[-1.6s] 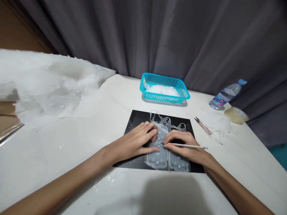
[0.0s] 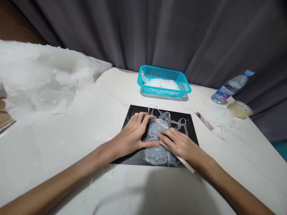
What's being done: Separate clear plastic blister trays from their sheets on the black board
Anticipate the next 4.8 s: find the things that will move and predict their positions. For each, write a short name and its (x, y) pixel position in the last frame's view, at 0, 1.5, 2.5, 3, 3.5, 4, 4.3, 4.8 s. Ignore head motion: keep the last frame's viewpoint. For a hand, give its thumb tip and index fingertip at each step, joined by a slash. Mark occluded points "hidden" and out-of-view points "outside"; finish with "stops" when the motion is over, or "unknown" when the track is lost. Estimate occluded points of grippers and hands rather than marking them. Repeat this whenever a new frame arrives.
white craft knife: (184, 162) (173, 140) (185, 150) (172, 148) (176, 87) (194, 129) (191, 146) (190, 158)
clear plastic blister tray: (157, 128) (150, 125) (145, 136) (148, 136) (173, 78) hidden hidden hidden
clear plastic blister tray: (176, 158) (176, 158) (176, 158) (176, 158) (176, 158) (168, 143) (163, 136) (166, 136)
clear plastic blister tray: (157, 153) (157, 153) (157, 153) (157, 153) (151, 145) (148, 139) (145, 132) (141, 126)
stringy clear plastic sheet frame: (166, 116) (159, 115) (160, 120) (160, 119) (163, 122) (158, 120) (158, 116) (157, 116)
left hand: (161, 144)/(158, 120) (161, 128)/(156, 127) (151, 145)/(146, 136) (155, 140)/(151, 140) (160, 149)/(159, 129) (154, 140)/(146, 132) (150, 132)/(151, 127) (160, 147)/(162, 139)
right hand: (161, 146)/(155, 139) (160, 131)/(161, 133) (166, 131)/(162, 131) (158, 136)/(158, 135) (173, 78)/(173, 80) (182, 120)/(173, 127) (171, 145)/(170, 145) (169, 152)/(166, 152)

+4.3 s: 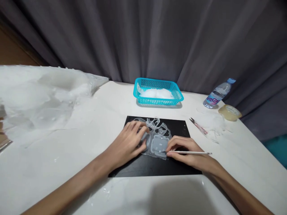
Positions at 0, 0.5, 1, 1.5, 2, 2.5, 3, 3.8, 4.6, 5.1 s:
white craft knife: (187, 153) (187, 165) (187, 173) (189, 180) (185, 175) (184, 177) (201, 144) (181, 164) (184, 160) (172, 158)
clear plastic blister tray: (160, 146) (162, 146) (163, 146) (162, 146) (163, 139) (162, 140) (168, 135) (157, 136) (157, 143) (157, 142)
clear plastic blister tray: (143, 142) (139, 137) (139, 137) (139, 137) (144, 140) (144, 139) hidden hidden hidden hidden
left hand: (148, 142)/(149, 137) (158, 157)/(160, 148) (159, 154)/(160, 145) (159, 154)/(160, 146) (165, 155)/(158, 167) (164, 150)/(162, 159) (160, 145)/(153, 143) (162, 137)/(150, 135) (165, 144)/(157, 141) (164, 141)/(158, 139)
right hand: (168, 154)/(167, 154) (168, 161)/(164, 161) (166, 161)/(163, 162) (168, 162)/(164, 161) (169, 155)/(163, 145) (170, 151)/(163, 145) (180, 135)/(172, 130) (173, 144)/(169, 140) (165, 147)/(164, 147) (169, 146)/(167, 150)

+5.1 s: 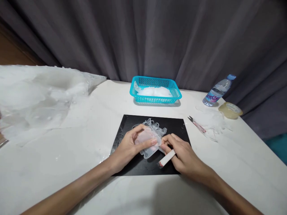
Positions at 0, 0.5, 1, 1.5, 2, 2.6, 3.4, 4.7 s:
white craft knife: (167, 158) (174, 144) (171, 155) (173, 152) (169, 149) (165, 152) (178, 141) (175, 164)
clear plastic blister tray: (148, 142) (143, 146) (148, 146) (149, 147) (145, 148) (147, 156) (143, 138) (159, 151)
clear plastic blister tray: hidden hidden hidden (164, 157) (163, 157) (162, 154) (162, 152) (161, 160)
stringy clear plastic sheet frame: (155, 128) (158, 132) (151, 129) (154, 130) (153, 130) (152, 130) (159, 136) (154, 133)
left hand: (158, 141)/(153, 138) (153, 154)/(146, 149) (157, 146)/(155, 146) (159, 148)/(156, 151) (155, 148)/(150, 153) (159, 148)/(155, 153) (147, 129)/(143, 132) (155, 149)/(161, 151)
right hand: (164, 146)/(163, 150) (172, 139)/(174, 142) (162, 148)/(161, 139) (164, 147)/(164, 151) (163, 148)/(162, 143) (162, 150)/(156, 145) (175, 134)/(175, 137) (169, 148)/(167, 148)

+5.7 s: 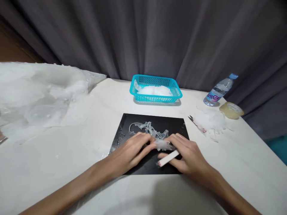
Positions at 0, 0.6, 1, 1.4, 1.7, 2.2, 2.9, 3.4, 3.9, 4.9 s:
white craft knife: (169, 158) (167, 153) (175, 144) (187, 149) (174, 150) (175, 153) (176, 158) (180, 161) (180, 168) (167, 164)
clear plastic blister tray: hidden (146, 155) (151, 143) (152, 142) (149, 142) (149, 142) (149, 142) (150, 141) (150, 141) (149, 132)
stringy clear plastic sheet frame: (150, 130) (146, 130) (158, 124) (154, 124) stops
left hand: (154, 146)/(155, 147) (148, 142)/(150, 144) (152, 137)/(152, 135) (149, 155)/(159, 144) (147, 149)/(157, 144) (147, 153)/(157, 145) (146, 152)/(156, 144) (146, 152)/(156, 144) (147, 152)/(157, 144) (155, 139)/(156, 147)
right hand: (163, 152)/(165, 146) (161, 151)/(161, 147) (170, 136)/(169, 132) (173, 143)/(164, 148) (156, 151)/(153, 152) (158, 153)/(155, 155) (157, 156)/(153, 157) (160, 153)/(157, 156) (159, 152)/(157, 156) (155, 146)/(150, 141)

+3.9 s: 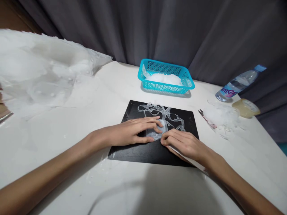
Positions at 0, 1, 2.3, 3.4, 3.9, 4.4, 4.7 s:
white craft knife: (188, 159) (174, 154) (210, 154) (180, 146) (202, 126) (178, 154) (178, 159)
clear plastic blister tray: (157, 130) (156, 121) (154, 125) (154, 135) (150, 133) (153, 138) (155, 140)
left hand: (152, 141)/(163, 134) (164, 128)/(163, 136) (159, 121)/(152, 123) (166, 135)/(161, 136) (161, 134)/(158, 133) (163, 131)/(160, 138) (165, 133)/(162, 140)
right hand: (166, 142)/(164, 146) (162, 135)/(157, 130) (188, 126)/(175, 127) (173, 127)/(174, 130) (187, 114)/(191, 108) (167, 134)/(160, 130) (170, 133)/(163, 131)

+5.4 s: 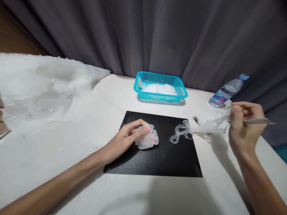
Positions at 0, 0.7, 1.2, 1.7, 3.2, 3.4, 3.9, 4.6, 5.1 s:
white craft knife: (252, 121) (230, 117) (194, 126) (187, 129) (181, 154) (178, 156) (188, 147) (273, 152) (163, 203)
clear plastic blister tray: (146, 137) (149, 143) (145, 125) hidden hidden hidden hidden hidden hidden
stringy clear plastic sheet frame: (193, 128) (210, 121) hidden hidden hidden hidden hidden hidden hidden
full sheet of clear blister trays: hidden hidden hidden hidden (141, 142) (144, 147) (159, 148) (192, 128) (154, 149)
left hand: (151, 127)/(152, 134) (154, 134)/(152, 136) (146, 115)/(147, 116) (146, 84)/(147, 79) (133, 99)/(144, 111) (133, 105)/(141, 107) (138, 116)/(140, 114) (153, 109)/(153, 108) (143, 124)/(143, 117)
right hand: (233, 105)/(230, 105) (216, 114)/(219, 116) (195, 117)/(196, 115) (188, 120)/(188, 119) (167, 143)/(170, 117) (164, 149)/(161, 132) (178, 148)/(181, 145) (212, 141)/(201, 134) (137, 192)/(135, 177)

